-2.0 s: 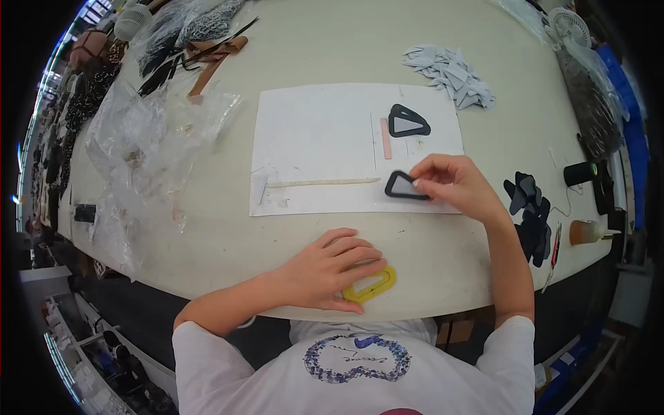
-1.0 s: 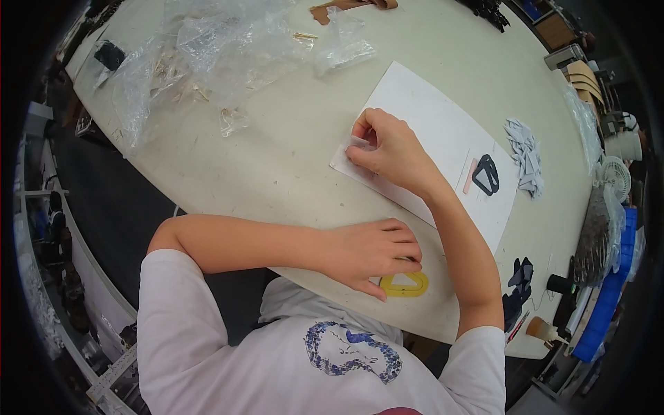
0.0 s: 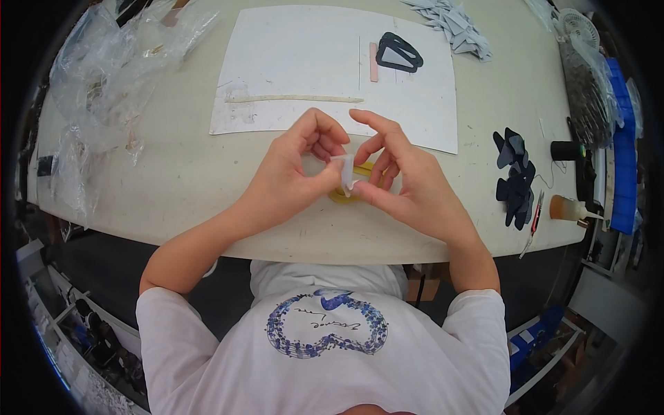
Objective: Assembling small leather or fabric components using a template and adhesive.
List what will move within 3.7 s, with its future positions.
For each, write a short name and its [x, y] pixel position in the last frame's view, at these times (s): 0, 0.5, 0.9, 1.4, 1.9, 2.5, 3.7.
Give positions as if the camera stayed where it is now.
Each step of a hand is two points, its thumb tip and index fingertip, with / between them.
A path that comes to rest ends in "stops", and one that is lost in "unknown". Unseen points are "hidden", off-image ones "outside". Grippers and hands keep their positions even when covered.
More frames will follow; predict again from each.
small pale gray triangle: [345, 171] [352, 162] [364, 183] [360, 186] stops
left hand: [339, 165]/[342, 143] [333, 167]/[337, 134] [311, 197]/[333, 172] [311, 213]/[336, 196] [311, 211]/[336, 193] [311, 210]/[334, 192] [316, 207]/[349, 186]
right hand: [357, 187]/[355, 117] [373, 172]/[369, 172] [389, 187]/[394, 185] [376, 195]/[381, 193] [376, 193]/[384, 192] [375, 192]/[383, 191] [394, 199]/[384, 183]

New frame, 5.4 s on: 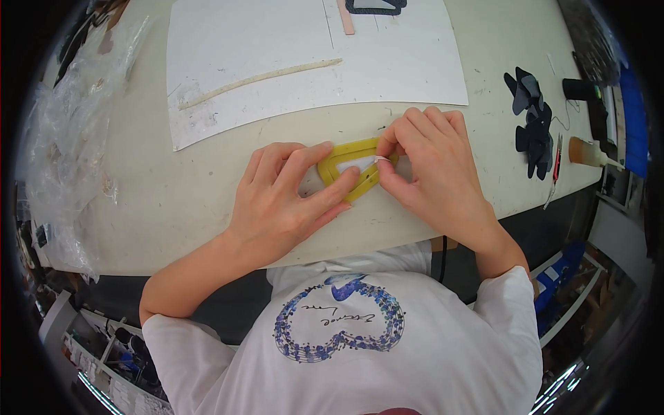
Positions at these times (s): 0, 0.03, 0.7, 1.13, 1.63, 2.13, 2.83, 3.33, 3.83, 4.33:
left hand: [331, 207]/[353, 174] [331, 207]/[353, 174] [328, 206]/[346, 179] [328, 204]/[344, 180] [325, 202]/[351, 174] [325, 205]/[354, 173] [319, 203]/[350, 175] [309, 193]/[334, 162] [307, 195]/[338, 169] [320, 187]/[345, 149]
right hand: [386, 162]/[391, 153] [385, 162]/[391, 154] [391, 163]/[392, 154] [387, 160]/[387, 148] [376, 158]/[379, 153] [405, 158]/[394, 147] [407, 172]/[391, 155] [396, 182]/[379, 168] [418, 157]/[407, 139] [516, 89]/[523, 80]

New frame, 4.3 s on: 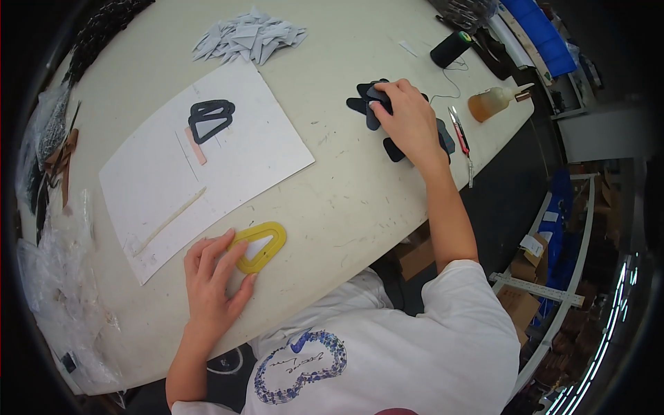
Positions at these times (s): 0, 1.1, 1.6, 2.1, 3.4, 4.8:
small pale gray triangle: [257, 245] [265, 246] [263, 247] [264, 247] [265, 247] [214, 235]
black rounded triangular piece: [380, 95] [286, 238] stops
left hand: [245, 278]/[242, 247] [261, 281]/[255, 253] [265, 283]/[265, 259] [269, 283]/[265, 259] [266, 282]/[266, 254] [207, 249]/[210, 236]
right hand: [374, 104]/[380, 90] [295, 218]/[287, 206] [284, 230]/[283, 225] [286, 229]/[282, 224] [292, 231]/[280, 225] [223, 250]/[219, 234]

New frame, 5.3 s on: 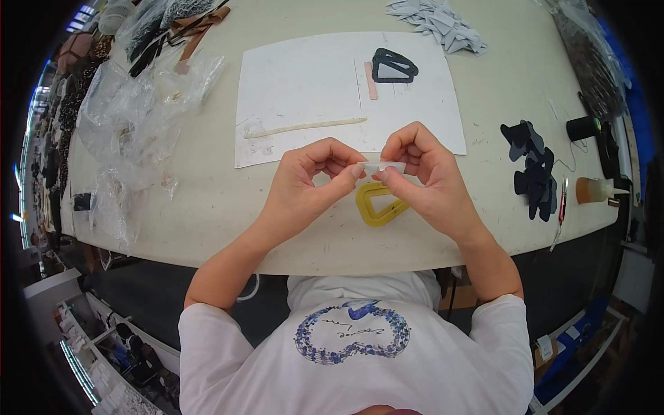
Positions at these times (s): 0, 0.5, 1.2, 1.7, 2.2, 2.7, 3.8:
small pale gray triangle: [381, 167] [381, 169] [379, 175] [377, 175] [378, 172] [378, 159] [376, 214]
left hand: [358, 171]/[360, 169] [356, 176]/[362, 167] [355, 181]/[359, 178] [355, 178]/[358, 179] [357, 179]/[359, 176] [365, 173]/[368, 163] [362, 223]/[365, 212]
right hand: [382, 170]/[386, 156] [380, 169]/[390, 160] [377, 178]/[386, 169] [377, 180]/[385, 172] [379, 177]/[387, 168] [380, 163]/[387, 152] [380, 215]/[388, 210]

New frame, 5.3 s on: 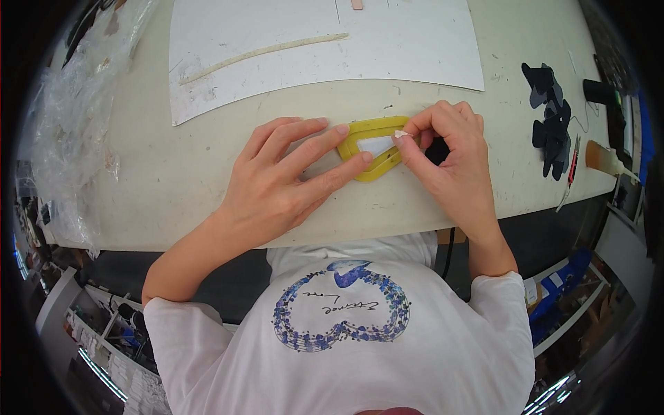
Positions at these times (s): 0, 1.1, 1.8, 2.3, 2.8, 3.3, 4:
yellow triangular template: [372, 146] [374, 146] [371, 146] [369, 146] [370, 144] [369, 143] [364, 136]
black rounded triangular piece: [437, 150] [437, 150] [437, 150] [437, 150] [437, 150] [447, 156] [395, 172]
left hand: [322, 178]/[365, 159] [326, 172]/[366, 156] [326, 168]/[377, 152] [323, 174]/[375, 148] [325, 172]/[375, 142] [335, 176]/[371, 116] [360, 184]/[370, 140]
right hand: [400, 141]/[412, 144] [421, 161]/[397, 149] [417, 157]/[400, 144] [417, 157]/[403, 141] [421, 154]/[406, 138] [451, 164]/[456, 144] [392, 196]/[379, 140]

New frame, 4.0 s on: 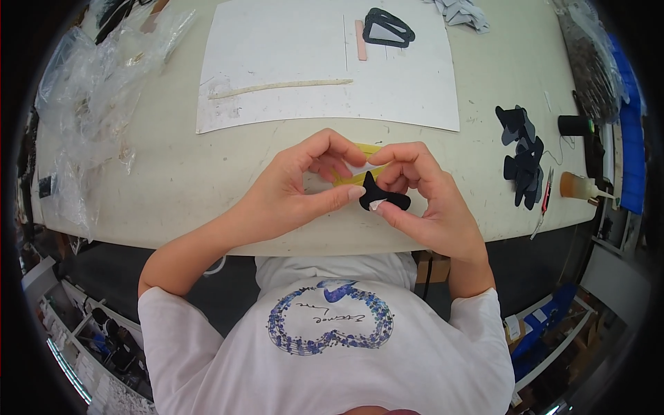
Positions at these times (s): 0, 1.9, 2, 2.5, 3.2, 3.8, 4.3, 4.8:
yellow triangular template: [358, 164] [376, 193] stops
left hand: [352, 203]/[362, 168] [320, 205]/[345, 191] [320, 211]/[347, 194] [318, 218]/[351, 196] [322, 222]/[366, 203] [323, 221]/[364, 202] stops
right hand: [378, 215]/[370, 167] [379, 207]/[391, 199] [381, 205]/[392, 198] [382, 200]/[393, 198] [382, 199]/[394, 198] [392, 200]/[402, 195] [396, 198]/[409, 197] [395, 197]/[410, 199]

